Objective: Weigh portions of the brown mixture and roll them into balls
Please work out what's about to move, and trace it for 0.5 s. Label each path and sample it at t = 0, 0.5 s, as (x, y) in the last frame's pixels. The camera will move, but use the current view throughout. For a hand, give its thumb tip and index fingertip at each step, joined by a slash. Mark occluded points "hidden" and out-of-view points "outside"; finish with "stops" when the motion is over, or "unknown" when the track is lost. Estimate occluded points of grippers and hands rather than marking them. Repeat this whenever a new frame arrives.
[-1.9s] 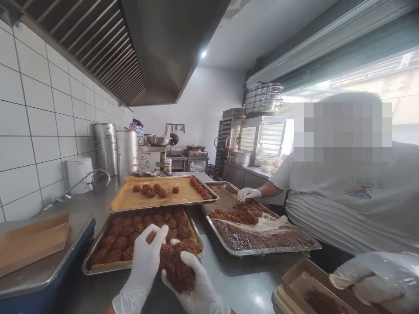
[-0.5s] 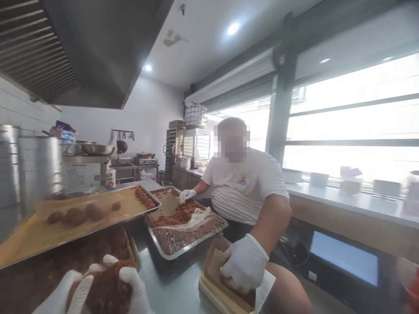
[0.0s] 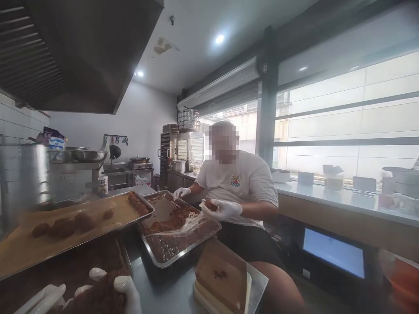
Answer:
right hand: (120, 279)/(92, 273) (119, 260)/(109, 255)

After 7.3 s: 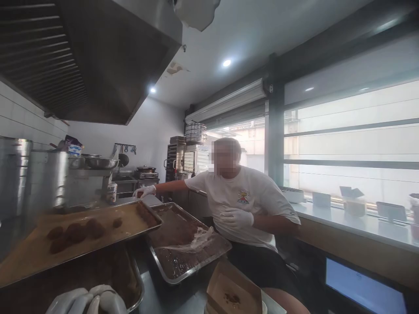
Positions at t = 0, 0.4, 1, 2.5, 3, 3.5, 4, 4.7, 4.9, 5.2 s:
large lump of brown mixture: hidden outside (99, 313) outside outside outside (98, 301) outside outside (93, 312)
right hand: (138, 256)/(127, 259) (100, 292)/(92, 295) (109, 282)/(101, 283) (100, 285)/(94, 284) (93, 289)/(84, 288) unknown

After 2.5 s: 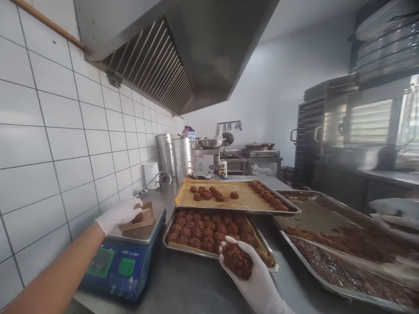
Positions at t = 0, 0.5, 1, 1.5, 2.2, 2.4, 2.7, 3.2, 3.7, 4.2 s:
large lump of brown mixture: (237, 260) (232, 262) (235, 257) (239, 251) (235, 260) (237, 260) (237, 256) (235, 258) (231, 261) (231, 262)

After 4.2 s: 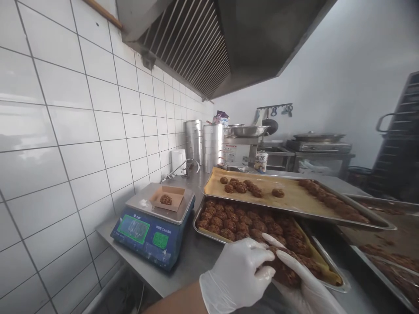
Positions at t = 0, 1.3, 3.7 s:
large lump of brown mixture: (283, 270) (288, 270) (291, 273)
small ball of brown mixture: (166, 200) (166, 200) (197, 218)
left hand: (274, 269)/(280, 262) (223, 224)/(230, 218) (220, 229)/(216, 229)
right hand: (274, 249)/(269, 234) (282, 251)/(272, 237) (290, 254)/(276, 241)

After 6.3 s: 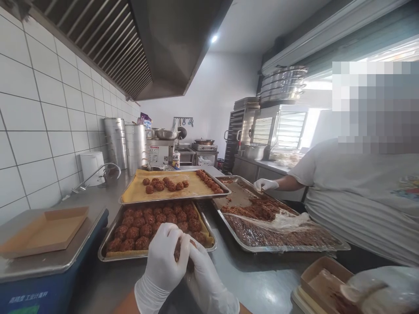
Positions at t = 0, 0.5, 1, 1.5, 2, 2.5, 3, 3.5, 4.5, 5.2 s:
large lump of brown mixture: (183, 253) (188, 263) (193, 260) (193, 251) (189, 252) (185, 250) (180, 238) (183, 243) (188, 251) (191, 247)
small ball of brown mixture: hidden (172, 247) (158, 234) (140, 217) (56, 225) (61, 223) (61, 223) (61, 223) (70, 212) hidden
left hand: (183, 237)/(185, 240) (184, 233)/(176, 246) (163, 215)/(160, 233) (152, 208)/(149, 212) (57, 206)/(61, 205) (195, 272)/(190, 235) (184, 248)/(186, 222) (182, 246)/(185, 227) (91, 199)/(82, 204) (167, 200)/(172, 202)
right hand: (180, 242)/(180, 241) (179, 242)/(179, 245) (190, 241)/(187, 243) (188, 236)/(189, 231) (183, 236)/(182, 230) (188, 227)/(179, 219) (178, 231)/(180, 220) (175, 235)/(179, 225) (183, 236)/(182, 233) (197, 231)/(187, 225)

